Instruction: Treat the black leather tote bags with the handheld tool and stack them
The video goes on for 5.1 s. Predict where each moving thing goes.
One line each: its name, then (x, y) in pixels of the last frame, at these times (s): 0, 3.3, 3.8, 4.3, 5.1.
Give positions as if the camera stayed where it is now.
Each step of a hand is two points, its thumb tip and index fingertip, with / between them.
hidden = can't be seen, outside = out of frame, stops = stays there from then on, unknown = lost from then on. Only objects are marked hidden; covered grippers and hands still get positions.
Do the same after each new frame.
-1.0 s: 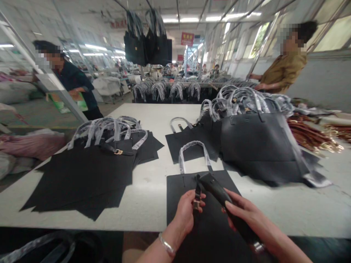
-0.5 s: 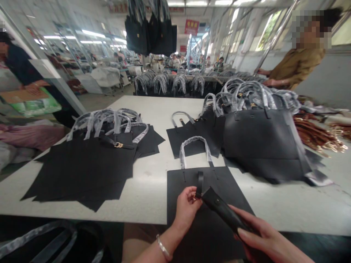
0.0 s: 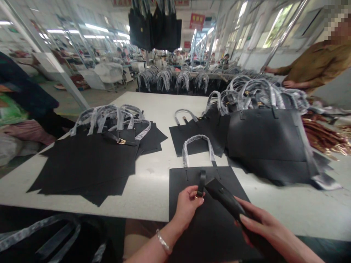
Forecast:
black handheld trimmer with hose: (231, 206) hidden hidden (259, 213) (249, 202)
black leather tote panel with buckle strap: (208, 212) (95, 162) stops
black leather tote panel with buckle strap: (193, 139) (202, 139) (206, 151) (200, 200) (192, 209)
black leather tote panel with wrapped handle: hidden (219, 123) (225, 137) (228, 188) (228, 188)
left hand: (204, 200)/(202, 189) (191, 132)/(188, 131) (185, 147)/(185, 145) (173, 182)/(171, 171) (216, 200)/(207, 179)

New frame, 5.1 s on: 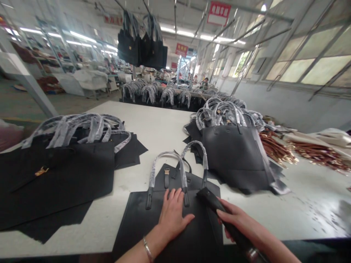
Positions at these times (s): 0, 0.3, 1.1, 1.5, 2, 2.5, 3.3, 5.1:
black handheld trimmer with hose: (220, 214) (221, 207) (221, 210) (210, 207) (206, 195) (183, 207) (169, 210) (146, 188)
left hand: (192, 215)/(185, 193) (194, 216)/(185, 193) (200, 217)/(193, 194) (197, 218)/(194, 205) (194, 221)/(193, 211) (191, 237)/(191, 234) (193, 235)/(193, 231) unknown
right hand: (216, 209)/(212, 198) (214, 197)/(212, 197) (215, 204)/(210, 195) (205, 202)/(202, 197) (200, 192)/(199, 187) (177, 204)/(174, 199) (160, 206)/(163, 207) (138, 184)/(142, 185)

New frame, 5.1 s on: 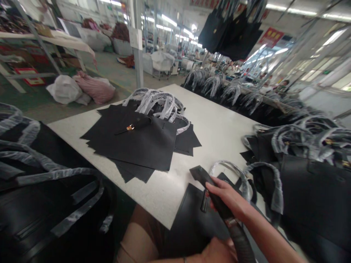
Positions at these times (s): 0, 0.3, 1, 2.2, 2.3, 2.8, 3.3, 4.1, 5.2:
black handheld trimmer with hose: (212, 192) (253, 219) (267, 258) outside outside outside outside outside outside
black leather tote panel with buckle strap: (211, 234) (211, 234) (211, 234) (211, 234) (211, 234) (211, 234) (211, 234) (211, 225) (265, 233)
right hand: (207, 184)/(204, 184) (250, 212)/(245, 201) outside/(265, 244) outside/(257, 243) outside/(262, 247) outside/(253, 242) outside/(276, 244) outside outside

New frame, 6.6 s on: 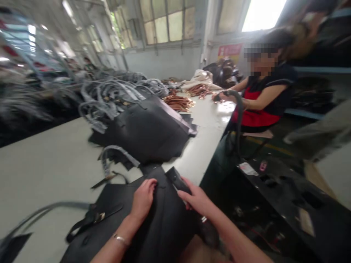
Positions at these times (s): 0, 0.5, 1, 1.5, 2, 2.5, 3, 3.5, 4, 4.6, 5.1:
black handheld trimmer with hose: (183, 190) (180, 189) (179, 189) (187, 201) (181, 201) (183, 190) (177, 189) (178, 191) (177, 186) (180, 189) (146, 221)
black leather tote panel with buckle strap: (129, 226) (129, 226) (129, 226) (129, 226) (129, 226) outside (117, 257) (128, 259) (117, 187) outside outside
left hand: (152, 185)/(156, 184) (158, 189)/(159, 191) (158, 190)/(159, 194) (153, 199)/(155, 191) (153, 199)/(154, 191) (121, 205)/(114, 198) (104, 222)/(90, 220) (73, 245)/(75, 238) outside/(1, 219) unknown
right hand: (177, 192)/(178, 177) (177, 191)/(178, 178) (176, 192)/(177, 179) (178, 199)/(176, 195) (168, 197)/(171, 200) (180, 191)/(177, 180) (173, 198)/(175, 178) (171, 195)/(173, 187) (171, 193)/(175, 194) (173, 194)/(175, 177) (132, 231)/(135, 206)

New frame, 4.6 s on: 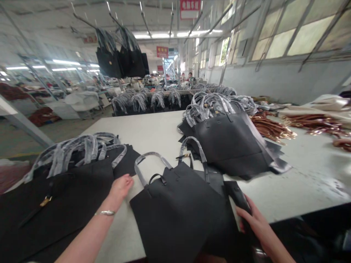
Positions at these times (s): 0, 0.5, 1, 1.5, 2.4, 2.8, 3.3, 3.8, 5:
black handheld trimmer with hose: (241, 207) (208, 200) (195, 193) (195, 182) (209, 185) (202, 193) (178, 203) (157, 210) (217, 193)
right hand: (234, 204)/(239, 194) (201, 197)/(201, 185) (187, 188)/(188, 184) (188, 179)/(189, 176) (200, 177)/(203, 179) (195, 189)/(196, 182) (170, 202)/(170, 194) (154, 215)/(153, 204) (210, 192)/(213, 182)

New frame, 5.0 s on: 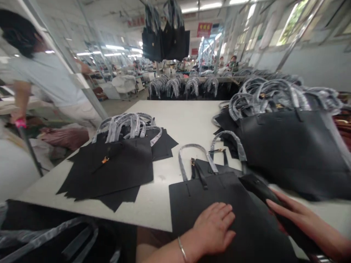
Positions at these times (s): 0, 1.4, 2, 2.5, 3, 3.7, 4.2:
black handheld trimmer with hose: (270, 202) outside outside outside (334, 257) (294, 230) (275, 202)
black leather tote panel with buckle strap: (219, 219) (219, 219) (219, 219) (210, 199) (209, 195) (209, 203) (209, 200)
left hand: (236, 234)/(234, 214) (269, 238)/(271, 220) unknown
right hand: (262, 199)/(260, 188) outside unknown

